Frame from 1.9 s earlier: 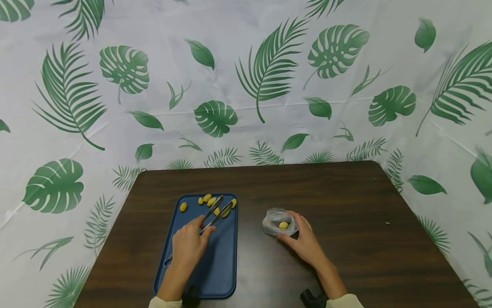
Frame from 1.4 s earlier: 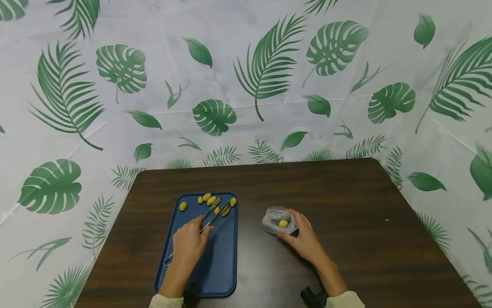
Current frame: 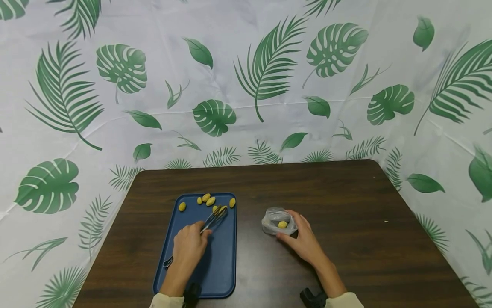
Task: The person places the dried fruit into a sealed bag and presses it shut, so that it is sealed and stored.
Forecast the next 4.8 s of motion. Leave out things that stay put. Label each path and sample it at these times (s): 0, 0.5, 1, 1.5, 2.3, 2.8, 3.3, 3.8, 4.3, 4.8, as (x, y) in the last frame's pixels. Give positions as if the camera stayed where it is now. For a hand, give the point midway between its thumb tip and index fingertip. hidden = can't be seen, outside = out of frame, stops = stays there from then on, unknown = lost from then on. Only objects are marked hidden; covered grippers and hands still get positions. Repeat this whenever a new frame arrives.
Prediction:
metal tongs: (196, 235) (195, 233) (195, 232) (195, 232) (204, 232) (210, 232) (214, 233) (218, 234) (222, 236) (225, 237)
yellow dried fruit: (222, 210) (222, 204) (224, 199) (225, 198) (235, 201) (241, 203) (246, 205) (251, 206) (255, 210) (258, 211)
left hand: (211, 229) (210, 226) (210, 225) (211, 222) (219, 224) (225, 226) (231, 227) (234, 228) (238, 230) (241, 229)

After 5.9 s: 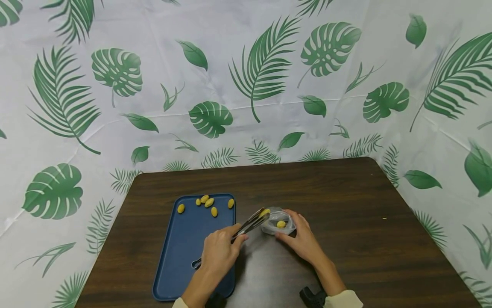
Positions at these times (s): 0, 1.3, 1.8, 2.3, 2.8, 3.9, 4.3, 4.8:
metal tongs: (231, 237) (240, 237) (243, 237) (247, 236) (245, 236) (229, 235) (225, 235) (218, 234)
yellow dried fruit: (265, 212) (274, 215) (278, 215) (280, 220) stops
left hand: (248, 230) (257, 232) (260, 232) (263, 231) (260, 230) (245, 227) (241, 226) (235, 225)

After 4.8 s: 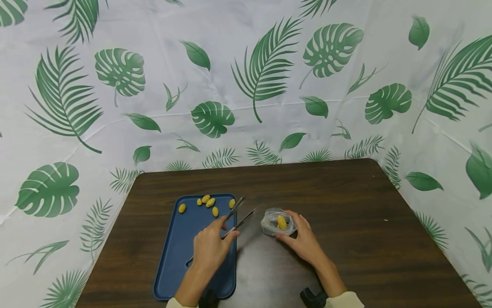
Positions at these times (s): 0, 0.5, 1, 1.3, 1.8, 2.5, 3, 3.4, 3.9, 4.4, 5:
metal tongs: (219, 234) (212, 233) (205, 233) (202, 232) (198, 232) (196, 233) stops
left hand: (236, 225) (226, 224) (218, 222) (216, 223) (211, 224) (208, 227) (206, 227) (207, 228) (207, 229) (206, 228) (208, 224)

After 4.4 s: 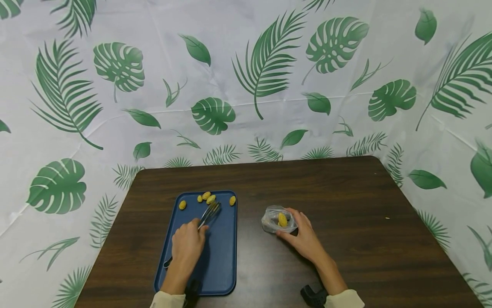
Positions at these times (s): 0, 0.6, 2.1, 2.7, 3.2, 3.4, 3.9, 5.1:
metal tongs: (194, 234) (195, 231) (209, 230) (214, 231) (218, 232) (221, 233) (227, 233) (237, 234)
yellow dried fruit: (214, 207) (217, 202) (235, 199) (243, 202) (250, 204) (252, 206) (260, 208) (270, 212)
left hand: (207, 225) (208, 221) (222, 222) (228, 223) (234, 227) (236, 227) (243, 229) (255, 229)

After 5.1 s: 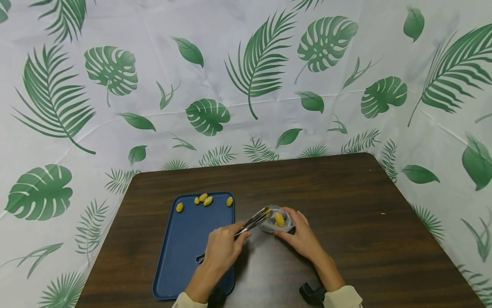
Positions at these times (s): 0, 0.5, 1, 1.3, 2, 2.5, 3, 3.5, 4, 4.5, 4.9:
metal tongs: (234, 234) (238, 234) (237, 232) (228, 232) (216, 230) (210, 229) (206, 227) (207, 225) (206, 225) (201, 230) (199, 230)
yellow dried fruit: (267, 211) (272, 214) (273, 222) stops
left hand: (252, 228) (256, 230) (253, 226) (244, 224) (230, 223) (223, 222) (220, 221) (219, 216) (218, 220) (214, 220) (212, 221)

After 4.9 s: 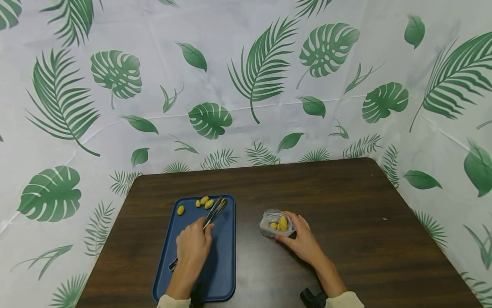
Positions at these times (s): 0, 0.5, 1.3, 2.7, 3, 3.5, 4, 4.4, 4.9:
metal tongs: (200, 233) (204, 232) (213, 231) (232, 233) (237, 233) (240, 235) (232, 233) (223, 232) (211, 230)
yellow dried fruit: (223, 203) (229, 200) (241, 201) (264, 207) (269, 209) (276, 215) (277, 224) stops
left hand: (213, 223) (217, 221) (228, 223) (248, 227) (253, 228) (258, 231) (248, 226) (237, 223) (224, 221)

